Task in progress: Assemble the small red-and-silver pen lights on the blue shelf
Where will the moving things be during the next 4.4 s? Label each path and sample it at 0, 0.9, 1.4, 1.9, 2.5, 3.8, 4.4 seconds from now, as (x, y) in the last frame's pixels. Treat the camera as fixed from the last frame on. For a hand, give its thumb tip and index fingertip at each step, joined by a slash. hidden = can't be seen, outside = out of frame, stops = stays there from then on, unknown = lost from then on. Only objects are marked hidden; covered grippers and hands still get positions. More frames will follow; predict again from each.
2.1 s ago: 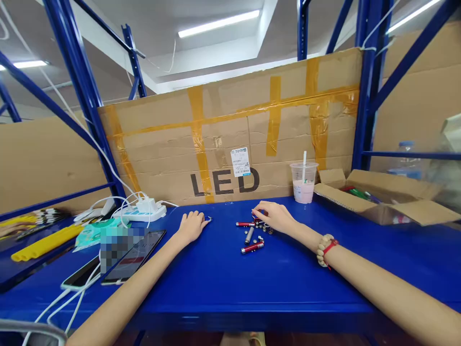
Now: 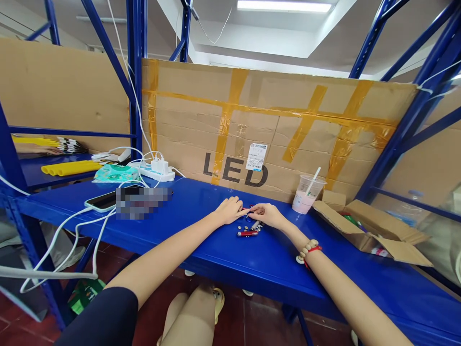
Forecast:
red-and-silver pen light: (247, 210) (244, 205) (242, 200) (248, 211) stops
blue-and-silver pen light: (203, 210) (203, 210) (203, 210) (237, 215) (248, 198) (245, 205) (246, 204)
left hand: (247, 210)/(237, 213) (246, 199)/(242, 207) (242, 191)/(241, 200) (250, 201)/(247, 191) (249, 202)/(245, 201) (249, 203)/(244, 202) (245, 200)/(245, 200)
right hand: (248, 216)/(248, 214) (240, 208)/(241, 206) (248, 197)/(243, 205) (256, 195)/(248, 196) (256, 194)/(249, 198) (248, 205)/(242, 204) (246, 208)/(244, 205)

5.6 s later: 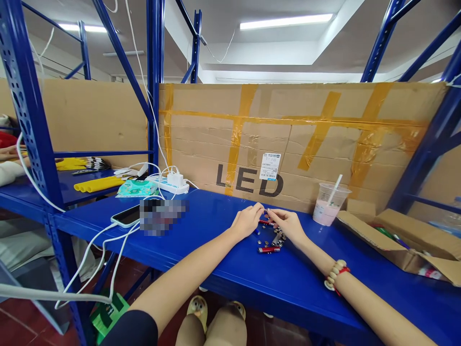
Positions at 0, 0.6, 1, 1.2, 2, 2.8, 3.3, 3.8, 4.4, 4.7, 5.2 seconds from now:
right hand: (267, 211)/(262, 213) (267, 212)/(265, 215) (268, 212)/(266, 215) (270, 211)/(267, 214) (266, 215)/(265, 217) (265, 216)/(259, 220) (267, 214)/(261, 218) (265, 217)/(259, 221) (263, 223)/(256, 221) (264, 220)/(259, 221) (268, 217)/(262, 212)

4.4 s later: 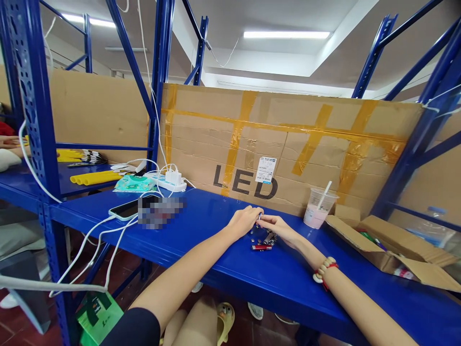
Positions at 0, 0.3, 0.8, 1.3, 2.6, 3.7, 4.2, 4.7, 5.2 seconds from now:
right hand: (257, 221)/(251, 220) (258, 219)/(253, 220) (262, 216)/(256, 212) (263, 214)/(259, 213) (260, 218)/(256, 226) (258, 220)/(255, 220) (258, 220)/(257, 224) (257, 221)/(257, 225) (260, 217)/(253, 215)

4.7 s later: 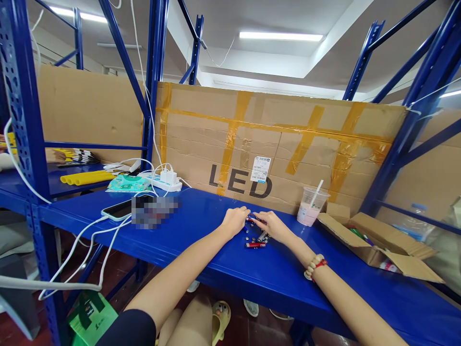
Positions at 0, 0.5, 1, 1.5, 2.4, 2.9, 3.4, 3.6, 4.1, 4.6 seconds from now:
right hand: (251, 219)/(252, 224) (255, 215)/(248, 214) (255, 216)/(249, 211) (257, 216)/(249, 214) (256, 213)/(258, 227) (253, 220)/(247, 219) (255, 219)/(251, 214) (254, 218)/(251, 213) (253, 217)/(248, 215) (254, 217)/(250, 217)

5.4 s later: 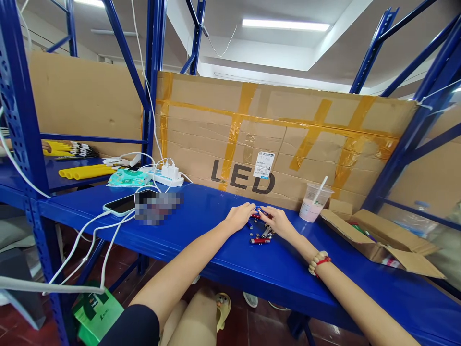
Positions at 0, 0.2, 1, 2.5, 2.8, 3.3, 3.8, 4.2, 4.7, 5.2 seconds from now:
right hand: (259, 212)/(256, 214) (259, 210)/(258, 217) (260, 207)/(256, 207) (260, 205)/(255, 204) (259, 205)/(255, 205) (260, 207)/(258, 210) (261, 206)/(257, 207) (261, 206)/(258, 206) (267, 210)/(268, 216) (274, 216)/(273, 219)

